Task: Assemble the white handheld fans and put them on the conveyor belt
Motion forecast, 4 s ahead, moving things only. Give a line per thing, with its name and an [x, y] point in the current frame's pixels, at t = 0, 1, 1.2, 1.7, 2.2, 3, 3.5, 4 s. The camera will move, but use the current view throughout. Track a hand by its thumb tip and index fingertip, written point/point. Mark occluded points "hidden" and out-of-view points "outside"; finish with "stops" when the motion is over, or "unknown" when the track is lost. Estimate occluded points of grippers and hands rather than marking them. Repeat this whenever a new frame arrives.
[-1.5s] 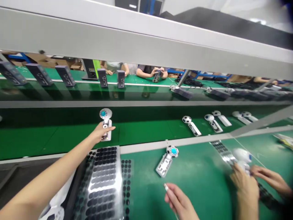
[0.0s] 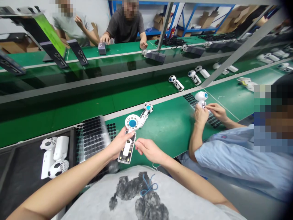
white handheld fan with blue hub: [130, 138] [120, 131] [124, 133] [124, 135] [128, 137] [128, 134] [128, 126] [129, 117]
white charging cable: [136, 142] [140, 129] [138, 129] [139, 134] [139, 137] [140, 135] [146, 132] [153, 129]
left hand: [135, 131]/[134, 127] [130, 117]/[129, 116] [133, 118]/[133, 117] [135, 122]/[135, 119] [140, 127]/[138, 123] [140, 124]/[137, 121] unknown
right hand: [135, 142]/[137, 151] [142, 130]/[140, 133] [139, 129]/[139, 132] [141, 134]/[140, 136] [140, 138]/[141, 141] [138, 136]/[139, 138] [264, 93]/[264, 74] [151, 124]/[142, 124]

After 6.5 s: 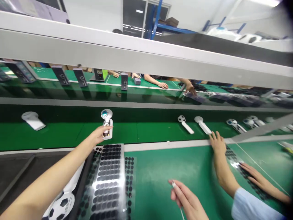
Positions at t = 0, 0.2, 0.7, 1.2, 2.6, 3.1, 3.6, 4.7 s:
white handheld fan with blue hub: [107, 124] [178, 171] hidden hidden [182, 162] outside stops
white handheld fan with blue hub: [33, 120] [33, 120] [33, 120] [33, 120] [33, 120] [67, 120] hidden [160, 198]
white charging cable: hidden [176, 184] [189, 208] [181, 217] hidden hidden hidden [168, 207]
left hand: [113, 128]/[111, 128] [140, 143]/[144, 146] [178, 183]/[178, 188] [175, 191]/[171, 195] [171, 153]/[165, 150] [83, 122]/[75, 122] unknown

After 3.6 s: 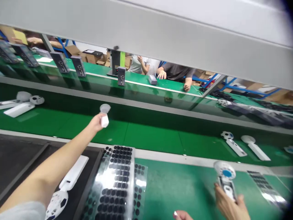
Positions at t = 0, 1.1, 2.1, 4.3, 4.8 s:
soccer-ball pattern handheld fan: hidden hidden hidden [56, 115] [82, 112]

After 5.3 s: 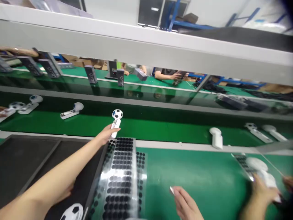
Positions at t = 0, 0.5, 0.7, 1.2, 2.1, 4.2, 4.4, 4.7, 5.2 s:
soccer-ball pattern handheld fan: [116, 123] [186, 191] [197, 201] [203, 215] [192, 167] [207, 166] stops
white handheld fan with blue hub: [72, 111] [72, 111] [72, 111] [72, 111] [72, 111] hidden hidden [157, 176] [161, 180]
white charging cable: [172, 190] [181, 192] [183, 198] [183, 206] hidden hidden hidden [196, 200] [183, 197]
left hand: [119, 127]/[117, 126] [168, 176]/[169, 177] [173, 181]/[173, 180] [178, 186]/[172, 179] [184, 160]/[181, 160] unknown
right hand: [176, 196]/[172, 193] [183, 193]/[180, 195] [186, 200]/[185, 203] [184, 205]/[184, 211] [188, 201]/[184, 206] unknown

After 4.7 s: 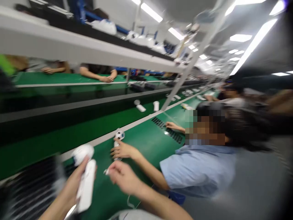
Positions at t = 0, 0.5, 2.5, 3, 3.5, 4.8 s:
white handheld fan with blue hub: [86, 177] [79, 180] [115, 146] [160, 124] stops
white handheld fan with blue hub: outside outside outside outside outside [92, 178]
white charging cable: [107, 172] [92, 180] hidden hidden hidden [101, 182]
left hand: [100, 151]/[104, 159] [89, 161]/[90, 172] [115, 143]/[110, 139] outside [32, 148]/[31, 149] [101, 168]/[100, 168]
right hand: [110, 173]/[109, 177] [94, 179]/[95, 185] unknown

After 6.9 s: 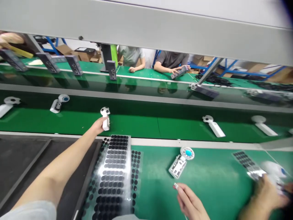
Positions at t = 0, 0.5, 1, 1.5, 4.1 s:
soccer-ball pattern handheld fan: [106, 119] [162, 184] [182, 212] outside hidden
white handheld fan with blue hub: [60, 103] [60, 103] [60, 103] [60, 103] [137, 136]
white charging cable: hidden [172, 192] [179, 211] [180, 211] hidden
left hand: [109, 119]/[109, 119] [154, 162]/[162, 170] [168, 180]/[176, 189] [176, 191]/[173, 195] [133, 141]/[135, 138]

